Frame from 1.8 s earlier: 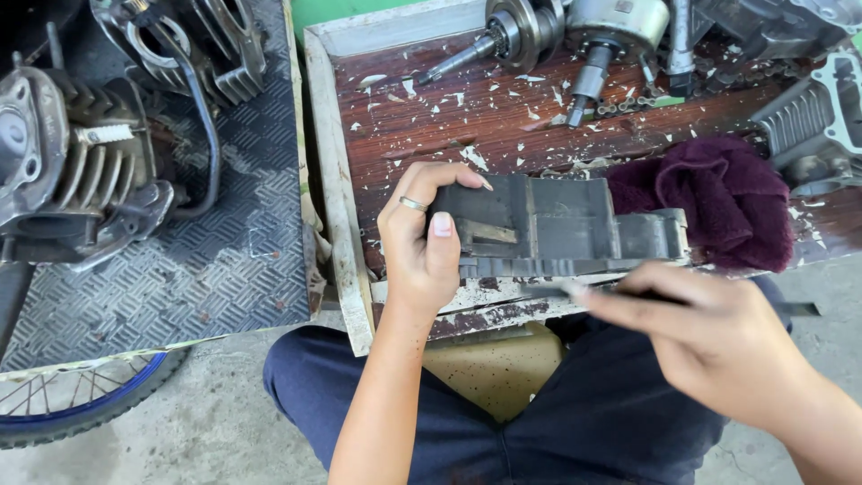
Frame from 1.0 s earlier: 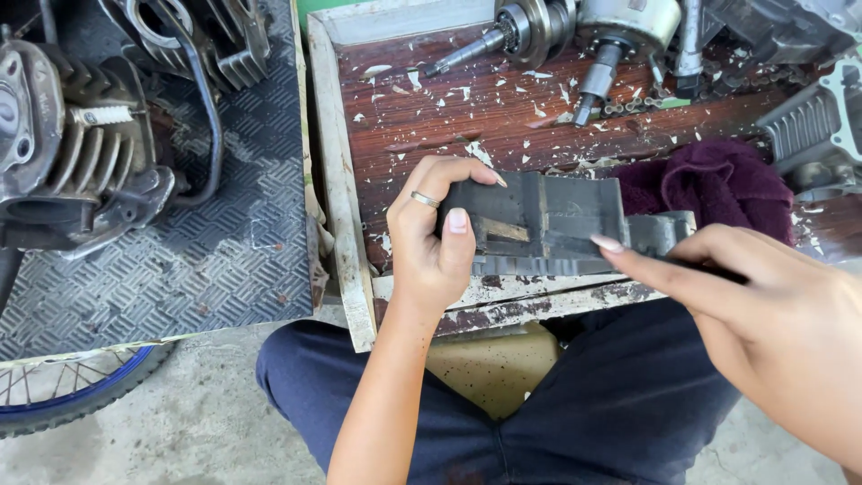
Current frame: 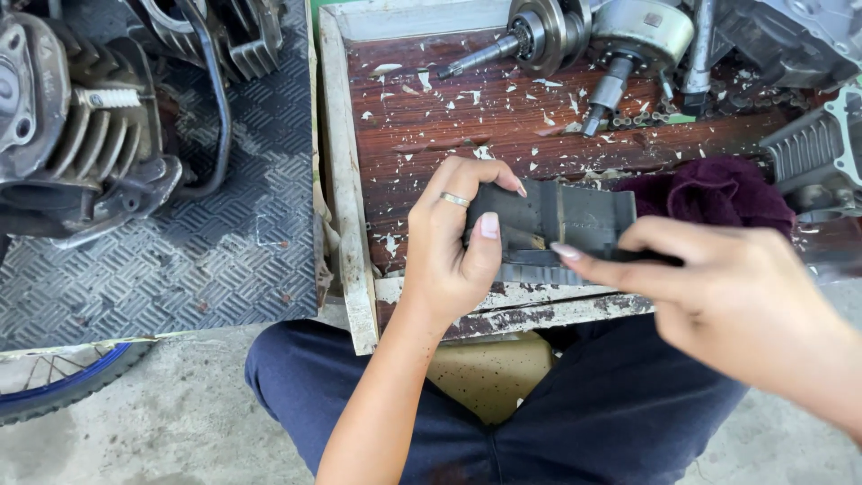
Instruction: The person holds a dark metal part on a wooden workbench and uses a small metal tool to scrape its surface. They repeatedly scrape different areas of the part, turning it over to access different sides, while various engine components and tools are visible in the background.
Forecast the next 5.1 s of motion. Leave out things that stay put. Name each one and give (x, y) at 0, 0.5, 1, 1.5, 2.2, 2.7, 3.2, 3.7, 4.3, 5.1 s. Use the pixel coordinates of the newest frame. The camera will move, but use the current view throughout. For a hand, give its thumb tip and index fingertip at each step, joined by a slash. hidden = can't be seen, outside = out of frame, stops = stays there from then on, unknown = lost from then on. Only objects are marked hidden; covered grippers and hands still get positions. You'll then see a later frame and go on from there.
dark metal crankcase half: (571, 225) (574, 226) (579, 224) (586, 226) (603, 227) (599, 226) (589, 230) (564, 242) (552, 234) (558, 231)
flat metal scraper blade: (640, 259) (642, 266) (637, 265) (626, 269) (630, 265) (742, 295) (698, 274) (654, 304) (645, 276) (647, 277)
left hand: (502, 211)/(514, 190) (502, 215)/(516, 191) (504, 217)/(517, 189) (503, 216)/(516, 193) (504, 216)/(519, 191) (484, 153)/(509, 150) (486, 179)/(508, 166) (437, 228)/(473, 199) (435, 229)/(477, 199) (474, 225)/(491, 197)
right hand: (674, 284)/(581, 265) (688, 294)/(578, 265) (670, 293)/(575, 271) (662, 298)/(569, 273) (633, 292)/(570, 259) (728, 320)/(660, 262) (673, 291)/(619, 245) (662, 329)/(587, 288) (660, 294)/(574, 271) (672, 305)/(578, 280)

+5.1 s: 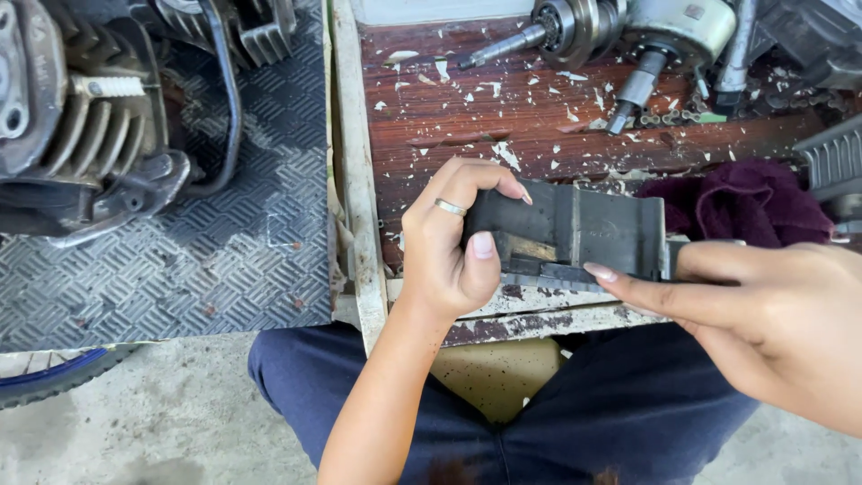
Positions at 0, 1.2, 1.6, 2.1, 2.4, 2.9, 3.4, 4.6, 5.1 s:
dark metal crankcase half: (593, 233) (622, 236) (636, 236) (648, 239) (650, 236) (649, 248) (641, 246) (621, 247) (624, 248)
flat metal scraper blade: (680, 283) (657, 280) (664, 283) (667, 285) (633, 287) (710, 315) (671, 290) (653, 281) (668, 284)
left hand: (500, 224)/(517, 192) (543, 231)/(545, 203) (547, 230)/(549, 197) (552, 226)/(551, 197) (543, 228)/(550, 193) (553, 232)/(551, 195) (564, 251)/(554, 204) (552, 249)/(543, 206) (552, 251)/(544, 205)
right hand: (704, 314)/(604, 283) (680, 311)/(598, 292) (654, 303)/(583, 286) (652, 303)/(584, 282) (622, 309)/(562, 290) (698, 337)/(632, 287) (686, 324)/(595, 290) (681, 319)/(581, 287) (700, 316)/(611, 296)

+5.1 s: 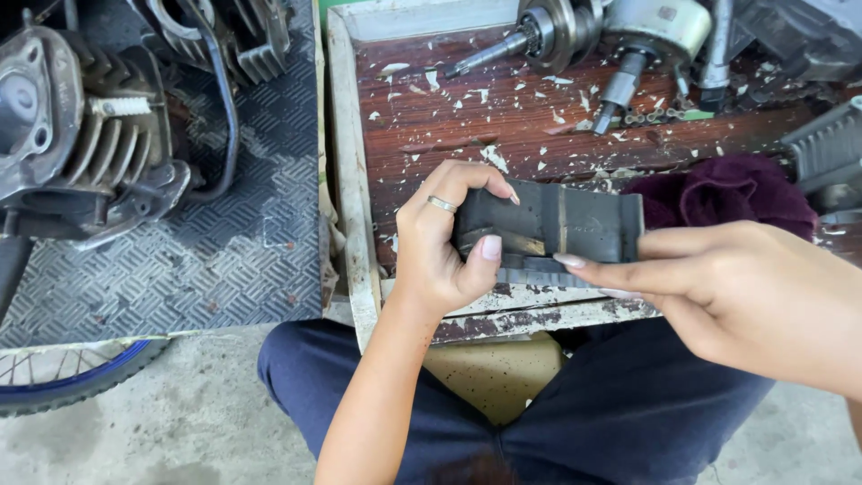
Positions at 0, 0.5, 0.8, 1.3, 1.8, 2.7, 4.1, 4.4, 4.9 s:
dark metal crankcase half: (576, 229) (572, 231) (571, 235) (560, 230) (576, 226) (563, 219) (588, 236) (589, 235) (600, 235)
flat metal scraper blade: (633, 265) (650, 264) (643, 263) (618, 262) (619, 262) (659, 251) (636, 315) (625, 317) (656, 297)
left hand: (509, 235)/(504, 194) (509, 233)/(503, 196) (505, 234)/(498, 195) (500, 236)/(496, 196) (488, 232)/(494, 195) (421, 231)/(471, 192) (522, 242)/(514, 198) (522, 246)/(514, 202) (529, 243)/(523, 201)
right hand: (666, 294)/(581, 280) (692, 290)/(595, 273) (687, 300)/(579, 276) (658, 291)/(557, 268) (638, 291)/(537, 267) (671, 279)/(585, 237) (629, 319)/(577, 280) (613, 321)/(562, 279) (639, 293)/(611, 262)

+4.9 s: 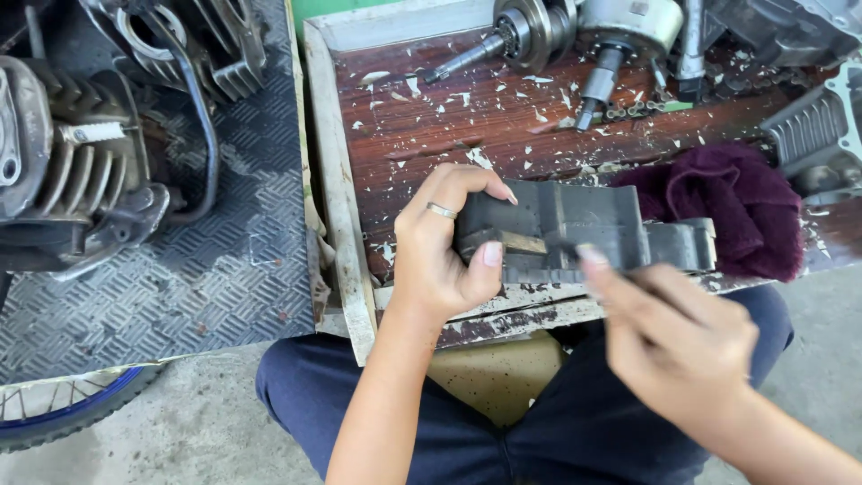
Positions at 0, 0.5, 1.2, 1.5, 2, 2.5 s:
dark metal crankcase half: (579, 226) (592, 205) (535, 251) (500, 193) (556, 31) (564, 161)
flat metal scraper blade: (640, 286) (777, 269) (748, 199) (772, 268) (749, 223) (800, 230)
left hand: (510, 237)/(503, 197) (540, 203)/(489, 126) (363, 292)/(237, 220) (99, 344)/(215, 94) outside (294, 88)/outside
right hand: (624, 283)/(594, 254) (754, 271)/(775, 231) (720, 249)/(751, 195) (736, 250)/(733, 221) (736, 251)/(747, 193) (668, 356)/(850, 182)

